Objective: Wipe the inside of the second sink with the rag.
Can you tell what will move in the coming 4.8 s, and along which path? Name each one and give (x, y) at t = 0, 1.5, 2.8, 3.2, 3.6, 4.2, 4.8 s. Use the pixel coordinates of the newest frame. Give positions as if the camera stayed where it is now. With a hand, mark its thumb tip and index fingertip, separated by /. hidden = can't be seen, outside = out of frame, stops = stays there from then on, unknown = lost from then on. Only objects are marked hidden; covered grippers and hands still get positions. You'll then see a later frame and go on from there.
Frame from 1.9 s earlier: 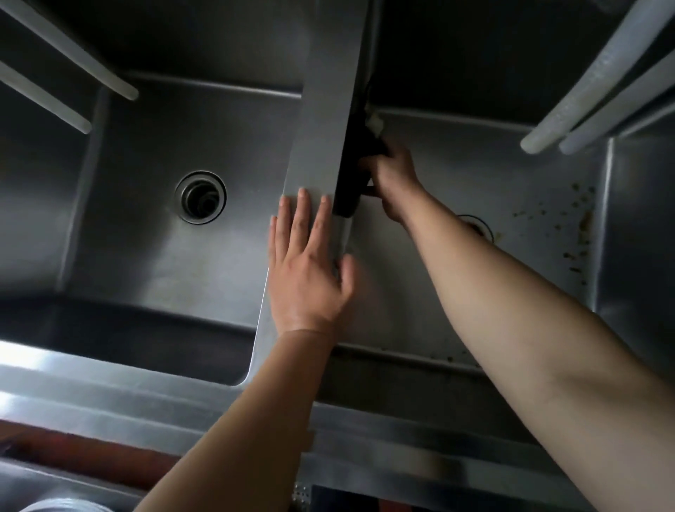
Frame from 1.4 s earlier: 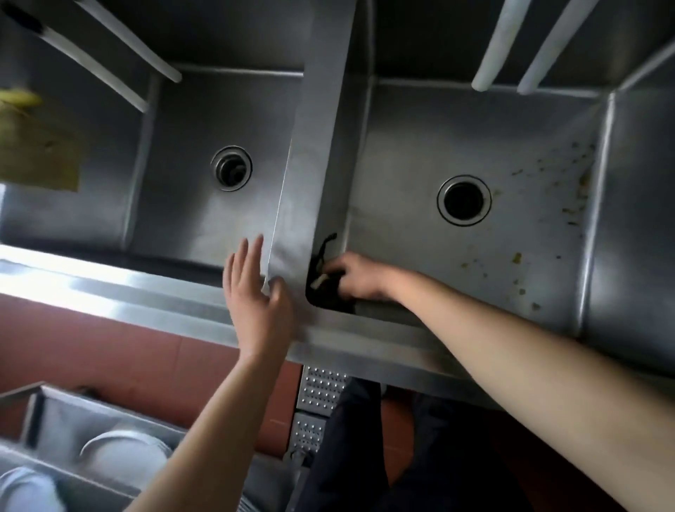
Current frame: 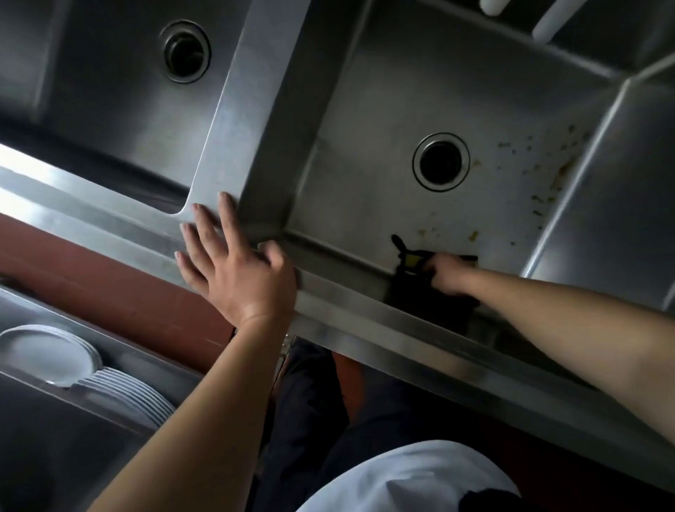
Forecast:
dark gray and yellow rag: (427, 277) (606, 291) (401, 207) (456, 242) (500, 114) (484, 172) (568, 142)
left hand: (266, 249)/(216, 198) (542, 384)/(604, 289) (417, 225)/(406, 191) (448, 256)/(472, 252) (510, 132)/(522, 100) (485, 179)/(498, 156) (578, 166)/(598, 129)
right hand: (430, 281)/(420, 268) (604, 305)/(604, 284) (624, 281)/(671, 231) (634, 277)/(670, 228) (635, 280)/(673, 230) (641, 279)/(657, 236) (634, 282)/(652, 242)

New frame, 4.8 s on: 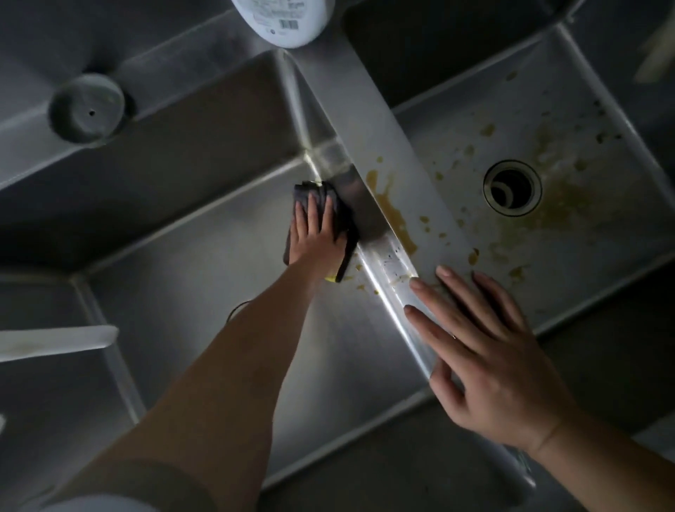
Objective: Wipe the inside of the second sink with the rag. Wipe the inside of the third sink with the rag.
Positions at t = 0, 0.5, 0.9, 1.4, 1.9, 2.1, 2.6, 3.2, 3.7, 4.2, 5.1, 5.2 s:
dark gray and yellow rag: (320, 224) (359, 332) (316, 234) (385, 378) (273, 432) (256, 456) outside outside outside outside hidden hidden
left hand: (345, 229)/(327, 196) (356, 334)/(372, 304) (341, 249)/(331, 217) (405, 411)/(417, 371) (264, 453)/(304, 421) (254, 463)/(263, 412) outside/(586, 482) outside outside outside unknown
right hand: (434, 354)/(410, 304) (434, 357)/(414, 313) (438, 354)/(428, 331) (442, 356)/(432, 331) (452, 477)/(443, 400) outside/(523, 427) outside (666, 479)/(624, 456) outside/(571, 463) outside unknown

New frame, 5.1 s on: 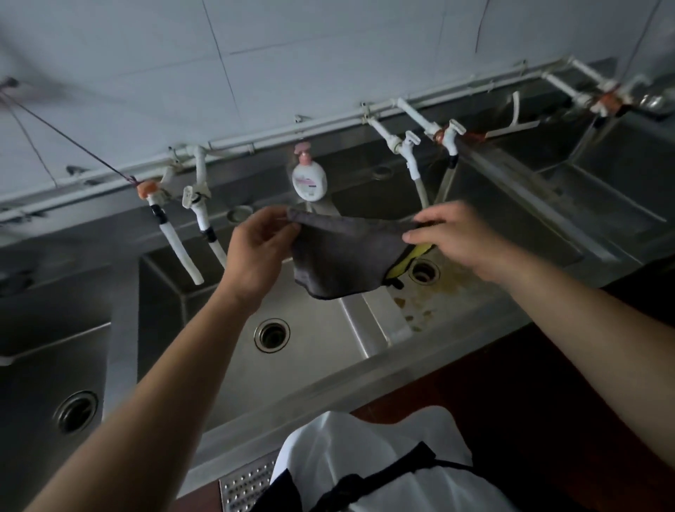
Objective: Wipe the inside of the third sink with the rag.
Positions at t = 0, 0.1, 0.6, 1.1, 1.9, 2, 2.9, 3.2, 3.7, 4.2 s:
dark gray and yellow rag: (348, 253) (368, 228) (426, 309) (420, 297) (353, 331) (326, 317) (346, 307) (334, 260) (315, 234) (337, 226)
left hand: (296, 225)/(302, 214) (299, 201)/(306, 191) (384, 287)/(387, 291) (377, 273)/(388, 263) (347, 338)/(340, 305) (321, 327)/(316, 299) (337, 307)/(333, 296) (330, 266)/(332, 244) (310, 238)/(310, 220) (334, 235)/(341, 221)
right hand: (401, 237)/(403, 235) (417, 216)/(415, 209) (453, 275)/(441, 275) (437, 256)/(427, 270) (401, 274)/(394, 282) (397, 281)/(393, 281) (365, 287)/(381, 274) (367, 290)/(382, 278) stops

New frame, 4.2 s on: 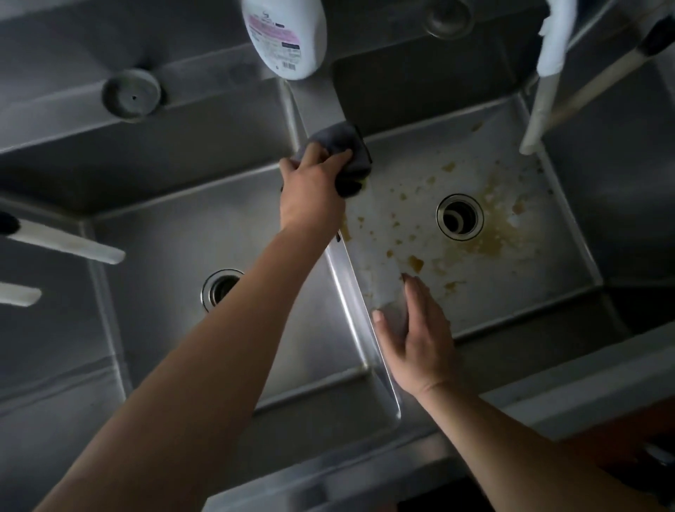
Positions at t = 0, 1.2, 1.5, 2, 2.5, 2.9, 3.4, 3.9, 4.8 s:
dark gray and yellow rag: (337, 158) (460, 465) (598, 499) (604, 456) (474, 460) (375, 339) (212, 473) (261, 464) (372, 373)
left hand: (331, 179)/(347, 146) (426, 451)/(459, 429) outside/(596, 482) (432, 488)/(429, 438) (288, 477)/(273, 445) (247, 488)/(232, 421) (165, 508)/(161, 457) (148, 469)/(172, 446) outside/(222, 494)
right hand: (379, 310)/(406, 278) (528, 436)/(528, 366) outside/(673, 425) (602, 432)/(586, 432) (453, 437)/(491, 458) (398, 374)/(392, 330) (181, 485)/(245, 465) (257, 481)/(280, 473) (362, 387)/(363, 368)

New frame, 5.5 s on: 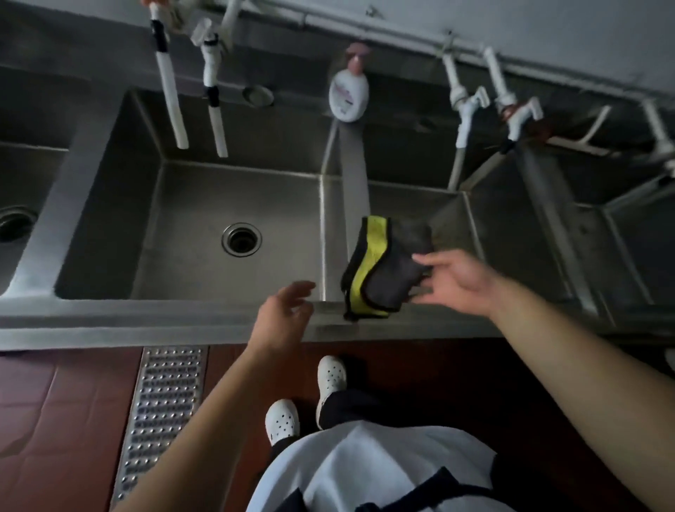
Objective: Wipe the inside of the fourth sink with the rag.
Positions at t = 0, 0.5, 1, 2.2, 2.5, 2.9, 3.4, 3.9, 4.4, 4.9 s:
dark gray and yellow rag: (386, 266) (466, 261) (431, 258) (388, 227) (370, 190) (375, 254) (392, 304) (414, 309) (424, 258) (393, 295)
left hand: (307, 307)/(318, 288) (337, 291)/(340, 273) (372, 217)/(362, 187) (369, 203)/(363, 173) (369, 202)/(363, 173) (378, 203)/(365, 172) (384, 244)/(374, 218) (386, 277)/(376, 262) stops
right hand: (410, 262)/(394, 257) (478, 257)/(476, 254) (437, 249)/(435, 249) (389, 218)/(389, 222) (358, 189)/(354, 185) (366, 267)/(354, 258) (392, 311)/(379, 313) (421, 314)/(410, 314) (414, 256)/(413, 254) (396, 302)/(389, 302)

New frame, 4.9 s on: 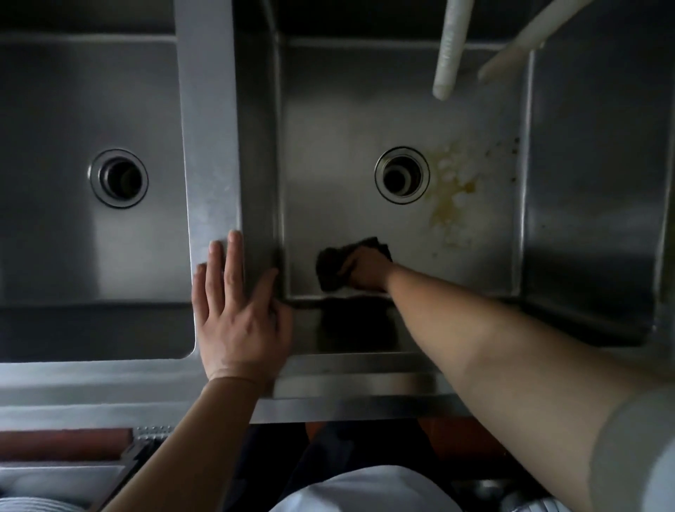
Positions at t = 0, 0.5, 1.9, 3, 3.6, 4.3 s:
dark gray and yellow rag: (348, 265) (435, 262) (465, 254) (440, 143) (486, 193) (481, 70)
left hand: (275, 302)/(270, 270) (280, 302)/(275, 277) (457, 287)/(471, 262) (440, 174)/(437, 153) (480, 221)/(491, 207) (481, 93)/(480, 65)
right hand: (349, 280)/(343, 273) (446, 253)/(437, 239) (605, 274)/(611, 226) (572, 256)/(561, 214) (576, 250)/(568, 208) (573, 254)/(566, 206)

